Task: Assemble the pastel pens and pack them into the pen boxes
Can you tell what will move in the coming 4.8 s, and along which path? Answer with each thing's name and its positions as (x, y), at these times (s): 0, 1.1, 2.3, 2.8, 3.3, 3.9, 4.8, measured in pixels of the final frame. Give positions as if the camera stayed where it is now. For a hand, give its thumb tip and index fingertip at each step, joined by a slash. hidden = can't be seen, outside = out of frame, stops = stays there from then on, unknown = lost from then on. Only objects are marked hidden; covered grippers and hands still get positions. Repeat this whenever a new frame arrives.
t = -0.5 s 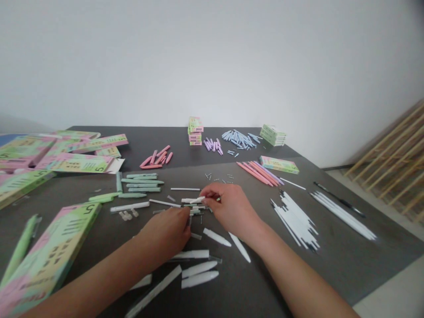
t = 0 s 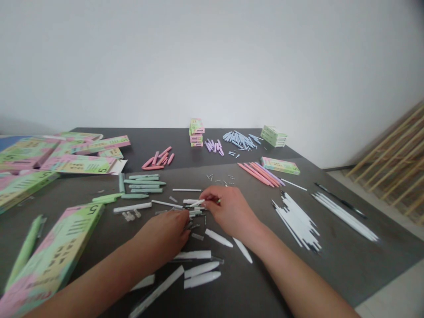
short white pen plunger: (197, 203) (182, 213) (169, 232) (166, 236) (192, 200) (186, 205) (188, 216)
white pen barrel with clip: hidden (146, 228) (129, 253) (127, 260) (92, 221) (102, 226) (116, 231)
left hand: (184, 230)/(185, 233) (165, 227)/(164, 235) (154, 240)/(157, 252) (149, 245)/(154, 257) (117, 222)/(121, 228) (107, 243)/(114, 244) (127, 232)/(129, 241)
right hand: (205, 203)/(198, 204) (190, 212)/(180, 214) (173, 229)/(168, 233) (169, 231)/(169, 242) (194, 201)/(192, 204) (195, 205)/(191, 208) (195, 215)/(188, 218)

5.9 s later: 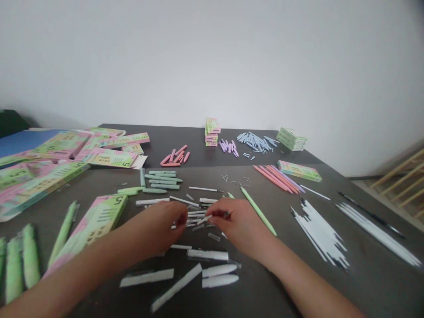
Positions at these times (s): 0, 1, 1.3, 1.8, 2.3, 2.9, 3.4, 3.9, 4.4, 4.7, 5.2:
short white pen plunger: (205, 219) (184, 230) (184, 231) (182, 238) (182, 239) (204, 213) (212, 205) (213, 203) (204, 216) (200, 218) (194, 223)
white pen barrel with clip: hidden (139, 234) (137, 235) (142, 244) (141, 247) (152, 237) (160, 231) (168, 226) (176, 221) (165, 226) (164, 230)
left hand: (180, 226)/(182, 232) (167, 241)/(163, 247) (169, 239)/(164, 246) (175, 245)/(167, 257) (176, 247)/(166, 260) (171, 237)/(171, 246) (181, 236)/(185, 239) (195, 227)/(198, 231) (190, 222)/(189, 228) (186, 227)/(183, 233) (189, 231)/(183, 240)
right hand: (211, 219)/(203, 221) (197, 231)/(191, 234) (196, 233)/(190, 236) (192, 235)/(185, 240) (190, 236)/(187, 242) (213, 210)/(208, 216) (220, 202)/(215, 206) (221, 201)/(215, 204) (211, 214)/(205, 215) (206, 216)/(199, 216) (202, 221)/(195, 221)

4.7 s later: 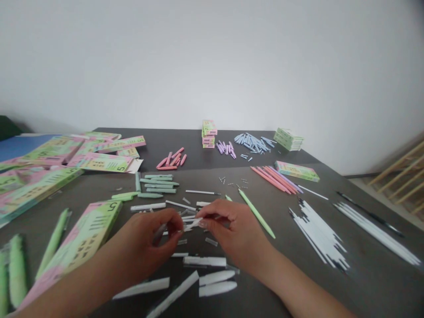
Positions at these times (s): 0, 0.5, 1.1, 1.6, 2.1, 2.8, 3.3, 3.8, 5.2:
short white pen plunger: (195, 223) (190, 229) (190, 230) (214, 202) (215, 203) (214, 203) (204, 219) (193, 221) (185, 236)
white pen barrel with clip: (160, 232) (158, 237) (159, 240) hidden hidden hidden (178, 218) (153, 233) (155, 254)
left hand: (182, 233)/(179, 240) (184, 238)/(179, 247) (179, 236)/(177, 245) (178, 235)/(182, 242) (192, 218)/(194, 224) (198, 214)/(200, 222) (193, 219)/(191, 225) (183, 230)/(178, 240) (177, 243)/(178, 256)
right hand: (202, 221)/(194, 222) (198, 227)/(190, 227) (201, 222)/(197, 229) (221, 200)/(217, 204) (222, 202)/(217, 206) (221, 203)/(215, 206) (212, 214)/(203, 214) (204, 220)/(196, 220) (189, 233)/(189, 243)

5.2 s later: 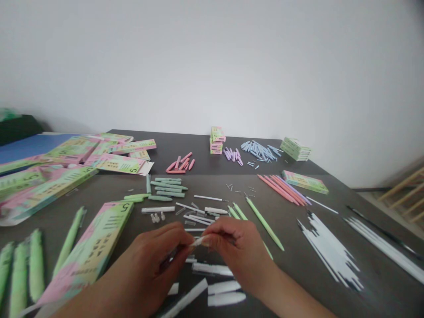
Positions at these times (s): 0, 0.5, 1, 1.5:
short white pen plunger: (198, 241) (228, 210) stops
left hand: (190, 247)/(191, 261) (179, 243)/(183, 254) (177, 247)/(184, 254) (184, 204)/(189, 209)
right hand: (202, 238)/(202, 249) (236, 208)/(232, 213) (235, 209)/(230, 213) (234, 210)/(228, 213)

